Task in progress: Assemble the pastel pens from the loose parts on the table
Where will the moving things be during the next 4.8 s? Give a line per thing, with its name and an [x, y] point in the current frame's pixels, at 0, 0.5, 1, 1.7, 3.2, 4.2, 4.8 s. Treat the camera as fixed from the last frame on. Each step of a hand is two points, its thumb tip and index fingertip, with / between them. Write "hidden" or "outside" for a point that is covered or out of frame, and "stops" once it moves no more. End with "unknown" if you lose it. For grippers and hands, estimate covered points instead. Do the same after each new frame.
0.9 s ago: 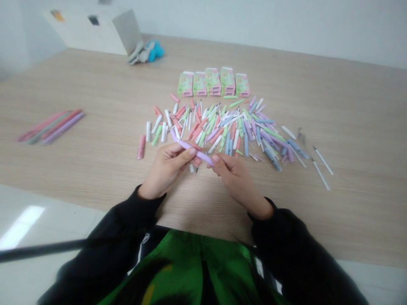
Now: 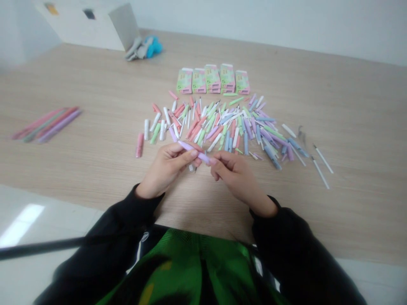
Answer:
purple pen barrel: [188, 147] [190, 148] [191, 150] [190, 149] [188, 149] [179, 142] [168, 129]
purple pen grip section with refill: [209, 162] [212, 164] [211, 163] [210, 164] [204, 168] [206, 169] [212, 178]
left hand: [201, 153]/[203, 151] [202, 154]/[204, 154] [204, 156]/[205, 154] [200, 152]/[202, 146] [199, 152]/[208, 158] [184, 142]/[196, 147] [165, 117]/[182, 128]
right hand: [208, 159]/[214, 173] [211, 157]/[214, 175] [206, 163]/[209, 166] [204, 164]/[206, 170] [201, 168]/[203, 171] [201, 167]/[196, 165] [202, 170]/[203, 173]

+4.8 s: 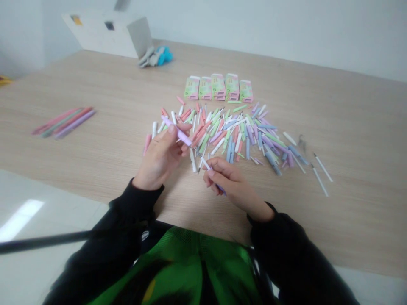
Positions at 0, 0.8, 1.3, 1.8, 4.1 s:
purple pen barrel: [177, 131] [220, 120] hidden hidden hidden
purple pen grip section with refill: [214, 179] [273, 169] [261, 169] [251, 171] hidden
left hand: [176, 121]/[190, 131] [224, 124]/[214, 130] [251, 130]/[245, 140] [250, 142]/[247, 150] unknown
right hand: [206, 171]/[206, 174] [267, 159]/[266, 151] [261, 158]/[260, 147] [249, 161]/[246, 150] [273, 121]/[268, 124]

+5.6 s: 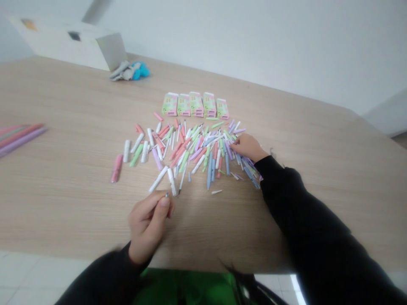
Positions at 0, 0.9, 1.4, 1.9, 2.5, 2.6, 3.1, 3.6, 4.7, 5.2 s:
purple pen grip section with refill: [166, 197] [175, 193] [171, 199] [159, 213] [155, 217] [155, 218] [167, 211] [192, 189] [193, 192] [192, 195]
purple pen barrel: [234, 144] [194, 179] [182, 189] [171, 198] [171, 202] [173, 202] [186, 194] [221, 177] [212, 181] [212, 182]
left hand: [166, 197]/[168, 217] [174, 196]/[176, 213] [169, 197]/[179, 208] [149, 196]/[173, 191] [141, 202]/[165, 184] [139, 202]/[164, 185] [160, 190]/[178, 191] [189, 194]/[193, 198] [203, 193]/[200, 205] [198, 192]/[199, 205]
right hand: [231, 145]/[235, 148] [180, 189]/[181, 191] [171, 194]/[172, 198] [163, 206]/[164, 209] [166, 211]/[167, 218] [167, 211]/[169, 218] [174, 208]/[174, 210] [205, 180]/[197, 185] [200, 186]/[209, 186] [199, 191]/[203, 186]

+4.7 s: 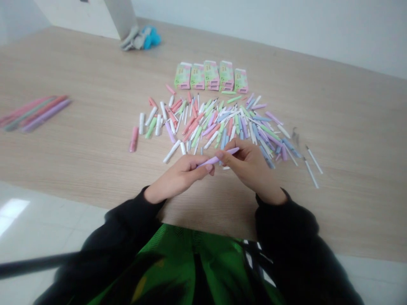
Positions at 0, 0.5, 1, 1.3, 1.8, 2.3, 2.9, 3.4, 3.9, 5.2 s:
purple pen grip section with refill: [206, 164] [208, 166] [203, 174] [197, 175] [198, 166] [169, 150] hidden outside [38, 88] [38, 88]
purple pen barrel: [227, 153] [227, 154] [229, 152] [226, 152] [225, 154] [176, 135] outside [38, 100] [34, 98] [34, 98]
pink pen cap: [134, 139] [134, 139] [134, 139] [134, 139] [134, 139] [134, 139] [134, 139] [134, 139] [134, 139] [124, 121]
left hand: [216, 164]/[213, 176] [211, 162]/[211, 176] [213, 169]/[214, 175] [207, 158]/[212, 179] [205, 157]/[206, 167] [159, 144]/[165, 157] outside [21, 103]/[32, 110] outside/[1, 97] [125, 120]/[129, 129]
right hand: [214, 155]/[223, 158] [213, 159]/[217, 158] [217, 157]/[220, 156] [216, 156]/[219, 155] [212, 157]/[215, 157] [217, 154]/[213, 150] [215, 161]/[217, 167] unknown

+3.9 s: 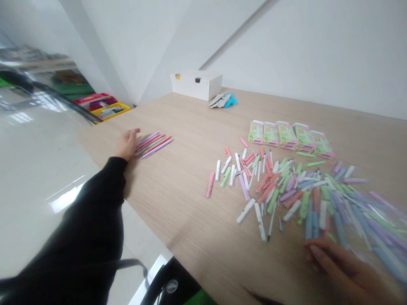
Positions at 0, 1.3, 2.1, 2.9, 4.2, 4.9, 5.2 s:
pink pen cap: [210, 185] [225, 180] [208, 205] [222, 173] [217, 176] stops
left hand: [132, 131]/[139, 133] [227, 179]/[222, 183] [215, 213]/[212, 211] [227, 169]/[216, 177] [215, 165]/[207, 161] [276, 228]/[259, 220] [264, 221]/[254, 219]
right hand: [310, 249]/[306, 250] [312, 264]/[301, 264] [366, 266]/[348, 259] [337, 238]/[333, 234] [330, 263]/[325, 255] [322, 250]/[318, 250] [324, 252]/[320, 252]

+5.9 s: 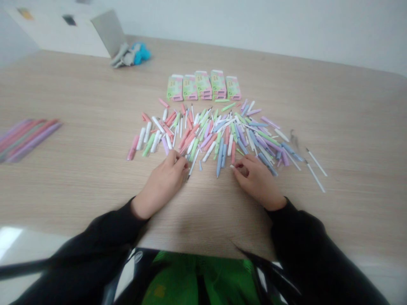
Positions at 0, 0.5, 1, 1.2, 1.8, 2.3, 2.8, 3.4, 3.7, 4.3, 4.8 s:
coral pen grip section: hidden hidden [176, 156] [169, 155] [175, 171] [171, 174] [167, 165] [173, 159] [172, 161] [167, 160] [180, 166]
coral pen barrel: hidden hidden hidden hidden hidden hidden hidden hidden [240, 103] [237, 100] [206, 149]
white ink refill: [316, 162] [316, 162] [316, 162] [316, 162] [316, 163] [316, 164] [296, 159] [303, 157] hidden hidden hidden
left hand: [185, 168]/[185, 169] [179, 161]/[186, 152] [179, 159]/[186, 159] [174, 153]/[175, 155] [177, 162]/[187, 166] [178, 161]/[178, 165] [170, 152]/[170, 148] [172, 156]/[177, 158] [172, 163]/[175, 164] [168, 157]/[171, 158] [181, 160]/[183, 162]
right hand: [236, 169]/[235, 170] [235, 165]/[234, 164] [237, 153]/[234, 153] [236, 153]/[234, 155] [305, 140]/[300, 142] [312, 168]/[313, 172] [294, 165]/[294, 168] [264, 103]/[255, 104] [242, 104]/[239, 105] [242, 101]/[239, 105] [202, 146]/[203, 152]

